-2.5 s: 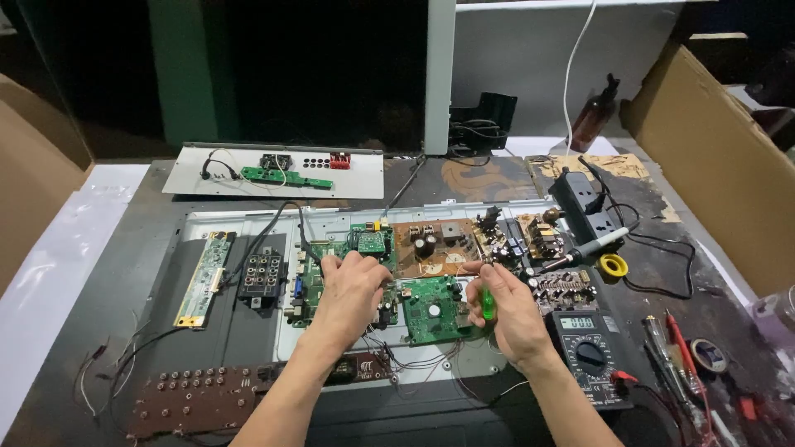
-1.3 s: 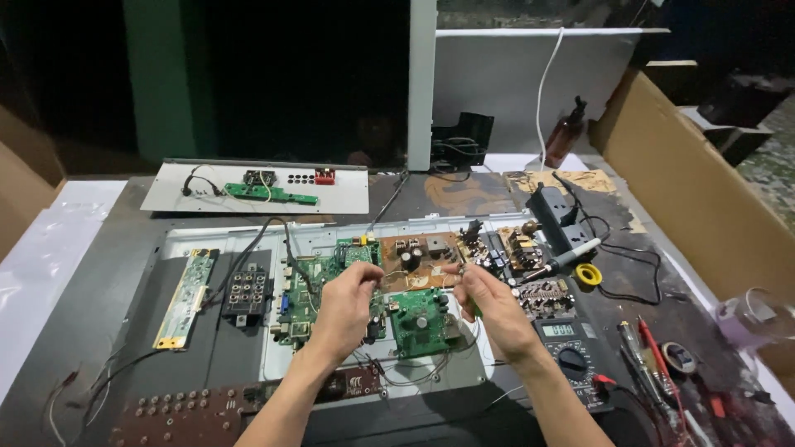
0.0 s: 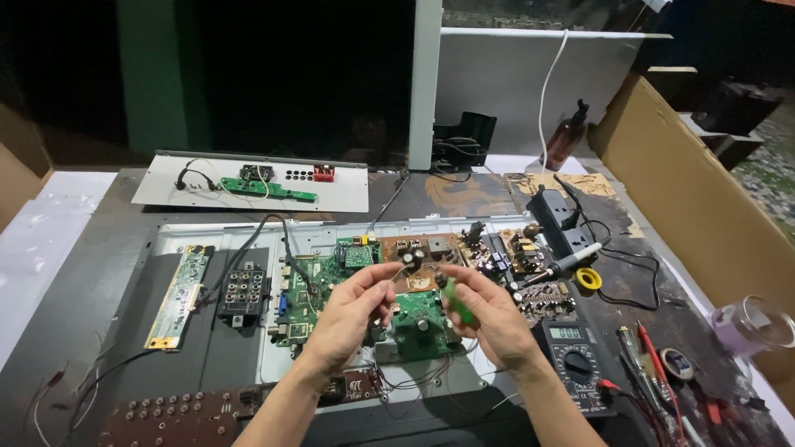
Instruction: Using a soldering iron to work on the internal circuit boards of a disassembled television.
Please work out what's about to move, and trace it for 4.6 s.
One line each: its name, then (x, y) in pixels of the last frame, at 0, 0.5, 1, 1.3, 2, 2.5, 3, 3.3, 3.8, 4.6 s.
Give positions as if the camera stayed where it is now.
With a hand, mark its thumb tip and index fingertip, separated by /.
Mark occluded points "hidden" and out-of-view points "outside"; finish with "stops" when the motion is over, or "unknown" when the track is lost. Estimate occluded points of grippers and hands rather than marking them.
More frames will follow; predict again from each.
green lighter: (457, 302) (453, 310) (448, 320) (450, 306) hidden hidden hidden (441, 299) (438, 297) hidden
thin white wire: (412, 268) (415, 294) (422, 289) (421, 290) (423, 291) (417, 292) stops
left hand: (387, 287)/(402, 266) (414, 298)/(415, 304) (402, 295)/(418, 287) (406, 294)/(414, 304) (410, 296)/(412, 300) (405, 295)/(408, 290) (406, 296)/(406, 291) (407, 296)/(407, 291) (409, 295)/(410, 293) (403, 294)/(403, 287)
right hand: (459, 288)/(440, 270) (421, 309)/(409, 317) (449, 287)/(431, 323) (459, 279)/(442, 307) (454, 284)/(429, 303) (451, 285)/(427, 304) (448, 285)/(426, 300) (447, 287)/(417, 295) (444, 284)/(418, 303) (504, 274)/(488, 262)

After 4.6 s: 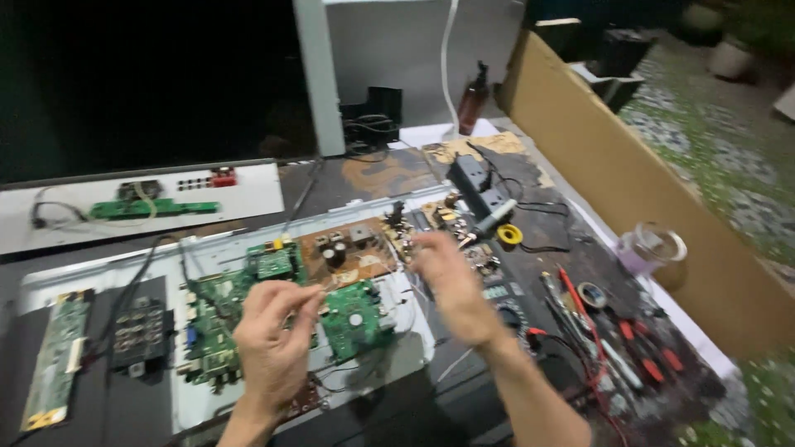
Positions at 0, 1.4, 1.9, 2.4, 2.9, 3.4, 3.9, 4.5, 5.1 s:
clear tester screwdriver: (559, 305) (543, 292) (448, 290) (402, 267) (395, 273) (384, 295) (383, 295) (388, 276) (395, 274)
left hand: (320, 297)/(319, 290) (320, 287)/(320, 284) (313, 277)/(316, 280) (318, 280)/(320, 284) (323, 289)/(321, 286) stops
right hand: (420, 253)/(406, 242) (545, 299)/(548, 288) (447, 296)/(436, 281) (399, 278)/(397, 269) (406, 289)/(395, 267) (388, 304)/(380, 288) (385, 305)/(376, 289) (397, 295)/(386, 280) (403, 286)/(400, 269)

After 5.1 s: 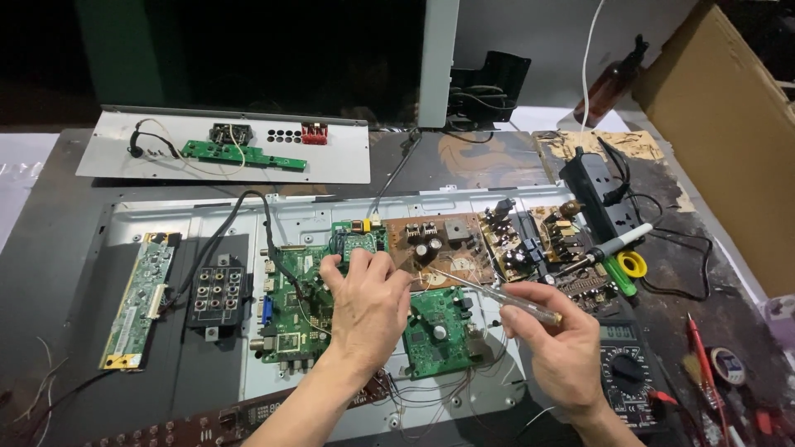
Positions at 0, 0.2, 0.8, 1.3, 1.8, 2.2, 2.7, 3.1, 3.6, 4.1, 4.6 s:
clear tester screwdriver: (502, 297) (498, 300) (488, 297) (489, 296) (493, 296) (490, 297) (484, 311) (484, 305) (507, 299) stops
left hand: (407, 289)/(404, 286) (405, 289)/(403, 286) (405, 288)/(402, 288) (406, 288)/(402, 286) (403, 288)/(401, 289) (402, 290)/(402, 288) (404, 290)/(402, 287) (404, 289)/(402, 287) (408, 288)/(404, 284) (416, 283)/(410, 281) (404, 271)/(404, 271)
right hand: (507, 312)/(506, 289) (503, 310)/(501, 291) (497, 314)/(493, 289) (495, 311)/(492, 286) (501, 308)/(497, 288) (498, 311)/(494, 289) (487, 326)/(483, 306) (487, 322)/(487, 301) (518, 312)/(516, 295) stops

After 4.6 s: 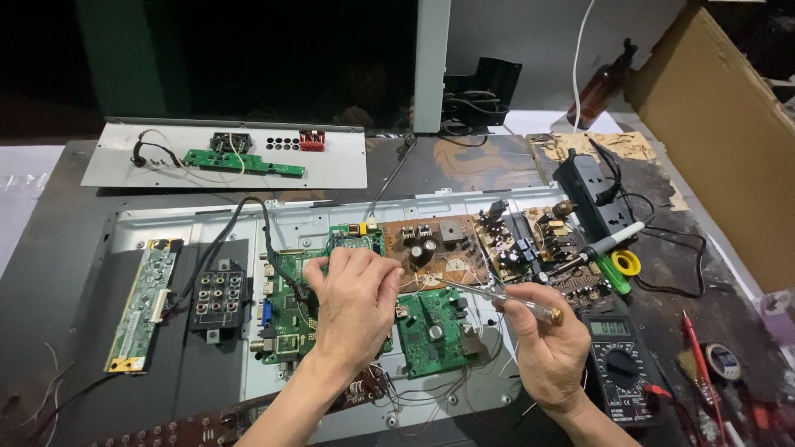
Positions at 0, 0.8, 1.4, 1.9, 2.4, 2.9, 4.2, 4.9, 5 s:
clear tester screwdriver: (503, 299) (491, 299) (653, 317) (698, 332) hidden hidden (658, 329) stops
white-handled soldering iron: (607, 243) (607, 243) (607, 243) (607, 243) (611, 233) (661, 257) (530, 314) stops
left hand: (399, 272)/(400, 271) (401, 288)/(392, 289) (400, 285)/(388, 277) (400, 284)/(391, 275) (396, 285)/(392, 283) (402, 285)/(391, 281) stops
right hand: (512, 306)/(509, 291) (494, 310)/(486, 291) (603, 306)/(610, 282) (681, 335)/(685, 318) (599, 226)/(602, 245) (646, 242)/(650, 255) (511, 308)/(499, 293) stops

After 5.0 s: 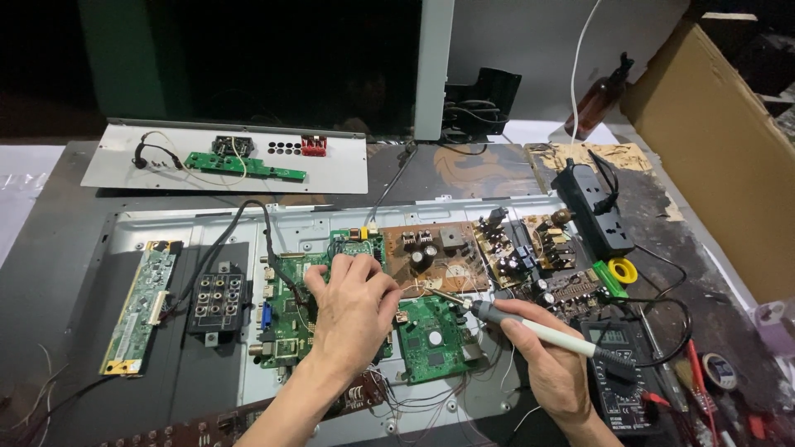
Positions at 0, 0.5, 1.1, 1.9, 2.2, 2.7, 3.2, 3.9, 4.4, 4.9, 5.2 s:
white-handled soldering iron: (528, 327) (525, 327) (526, 324) (525, 325) (528, 323) (526, 326) (543, 325) stops
left hand: (400, 291)/(393, 294) (398, 290)/(391, 296) (400, 292)/(393, 295) (398, 291)/(393, 294) (401, 293)/(396, 288) (402, 281)/(396, 285) (371, 263)/(378, 254) (399, 299)/(391, 294) (386, 278)/(387, 282) (393, 304)/(377, 316) (386, 290)/(382, 304)
right hand: (509, 322)/(496, 306) (506, 323)/(493, 306) (506, 321)/(495, 302) (505, 322)/(492, 302) (510, 318)/(497, 300) (508, 322)/(494, 304) (526, 316)/(507, 302) stops

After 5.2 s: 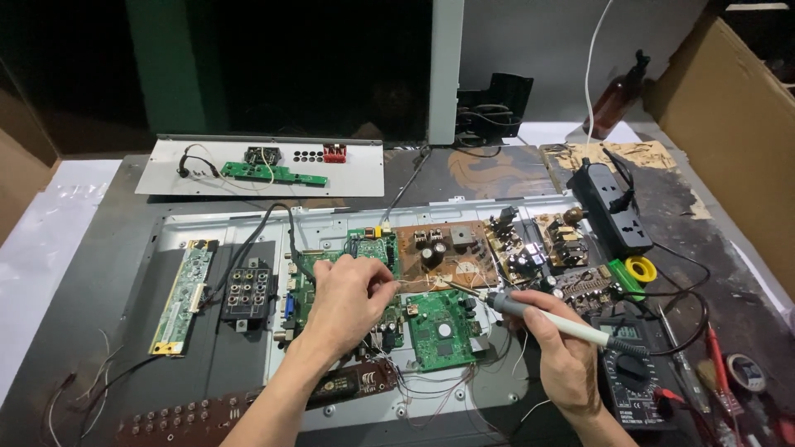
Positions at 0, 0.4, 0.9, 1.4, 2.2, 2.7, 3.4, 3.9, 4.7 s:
left hand: (397, 284)/(393, 297) (399, 283)/(398, 290) (401, 286)/(398, 288) (402, 287)/(397, 291) (404, 287)/(398, 288) (405, 284)/(401, 286) (412, 292)/(406, 287) (417, 288)/(414, 277) (419, 294)/(411, 291)

